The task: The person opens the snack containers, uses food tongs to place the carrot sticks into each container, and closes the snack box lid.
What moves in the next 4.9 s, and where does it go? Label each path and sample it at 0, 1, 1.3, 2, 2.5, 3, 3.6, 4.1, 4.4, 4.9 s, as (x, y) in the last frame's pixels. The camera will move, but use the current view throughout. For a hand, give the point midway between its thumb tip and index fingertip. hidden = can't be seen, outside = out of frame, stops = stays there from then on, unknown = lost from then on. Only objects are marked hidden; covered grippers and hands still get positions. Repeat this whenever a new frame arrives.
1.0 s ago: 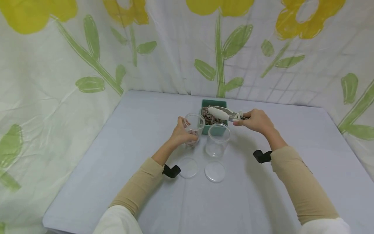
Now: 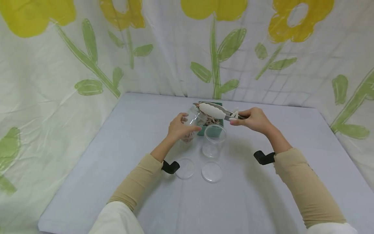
white-tipped food tongs: (226, 115) (228, 110) (233, 112) (221, 113) (219, 116) (219, 116) (224, 114) (227, 114) (229, 114) (233, 113)
clear plastic jar: (192, 124) (186, 130) (183, 130) (186, 131) (185, 131) (186, 131) (186, 131) (187, 130) (187, 128) (188, 124)
bunch of brownish snack sticks: hidden hidden hidden hidden (206, 116) (205, 115) (202, 110) (205, 106) (206, 107) (208, 104)
left hand: (191, 121) (183, 126) (178, 128) (183, 129) (183, 130) (183, 129) (183, 130) (185, 127) (186, 124) (186, 120)
right hand: (231, 119) (232, 115) (235, 116) (224, 120) (222, 122) (223, 122) (225, 118) (231, 117) (232, 118) (237, 116)

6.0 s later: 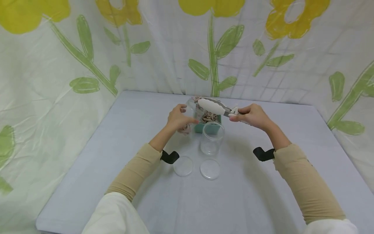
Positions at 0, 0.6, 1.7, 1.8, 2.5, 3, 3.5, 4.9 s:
white-tipped food tongs: (226, 111) (225, 112) (226, 102) (228, 103) (233, 103) (236, 101) (236, 105) (217, 105)
clear plastic jar: (189, 116) (188, 117) (183, 126) stops
bunch of brownish snack sticks: (197, 101) (193, 108) hidden hidden hidden hidden hidden hidden
left hand: (189, 113) (189, 115) (179, 122) (178, 123) (179, 126) (177, 123) (193, 129) (206, 137)
right hand: (231, 114) (230, 114) (233, 112) (235, 113) (238, 110) (239, 107) (235, 108) (221, 109)

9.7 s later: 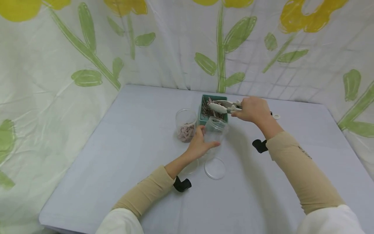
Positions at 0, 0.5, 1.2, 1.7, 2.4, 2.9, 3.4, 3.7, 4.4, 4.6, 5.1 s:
white-tipped food tongs: (234, 109) (237, 106) (245, 109) (243, 121) (245, 123) (251, 125) (251, 121) (250, 114) (232, 104) (230, 105) (227, 104)
bunch of brownish snack sticks: (211, 103) (212, 100) (215, 95) (213, 106) (214, 109) (219, 122) (215, 123) (211, 137) hidden hidden hidden
right hand: (237, 115) (239, 109) (247, 114) (245, 125) (247, 128) (256, 129) (254, 125) (254, 115) (232, 108) (229, 111) (226, 107)

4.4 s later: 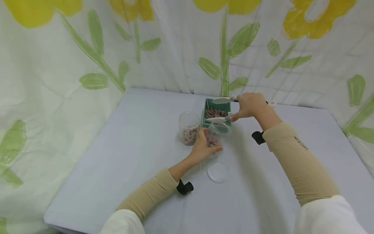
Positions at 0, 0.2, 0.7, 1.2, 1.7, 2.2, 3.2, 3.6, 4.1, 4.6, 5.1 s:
white-tipped food tongs: (235, 109) (233, 109) (229, 108) (229, 110) (229, 112) (235, 112) (254, 118) (256, 124) (257, 126) (268, 111) (239, 98)
bunch of brownish snack sticks: hidden hidden hidden (211, 110) (210, 110) (211, 110) (222, 112) (221, 119) (221, 135) hidden hidden
right hand: (235, 112) (232, 115) (229, 111) (229, 115) (231, 116) (235, 115) (255, 123) (256, 128) (254, 129) (267, 113) (238, 99)

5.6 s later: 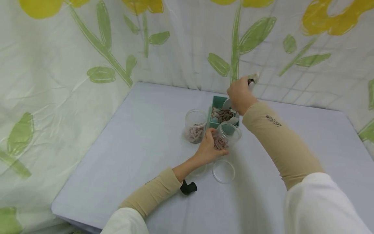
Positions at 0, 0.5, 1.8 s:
right hand: (234, 99) (240, 105) (236, 105)

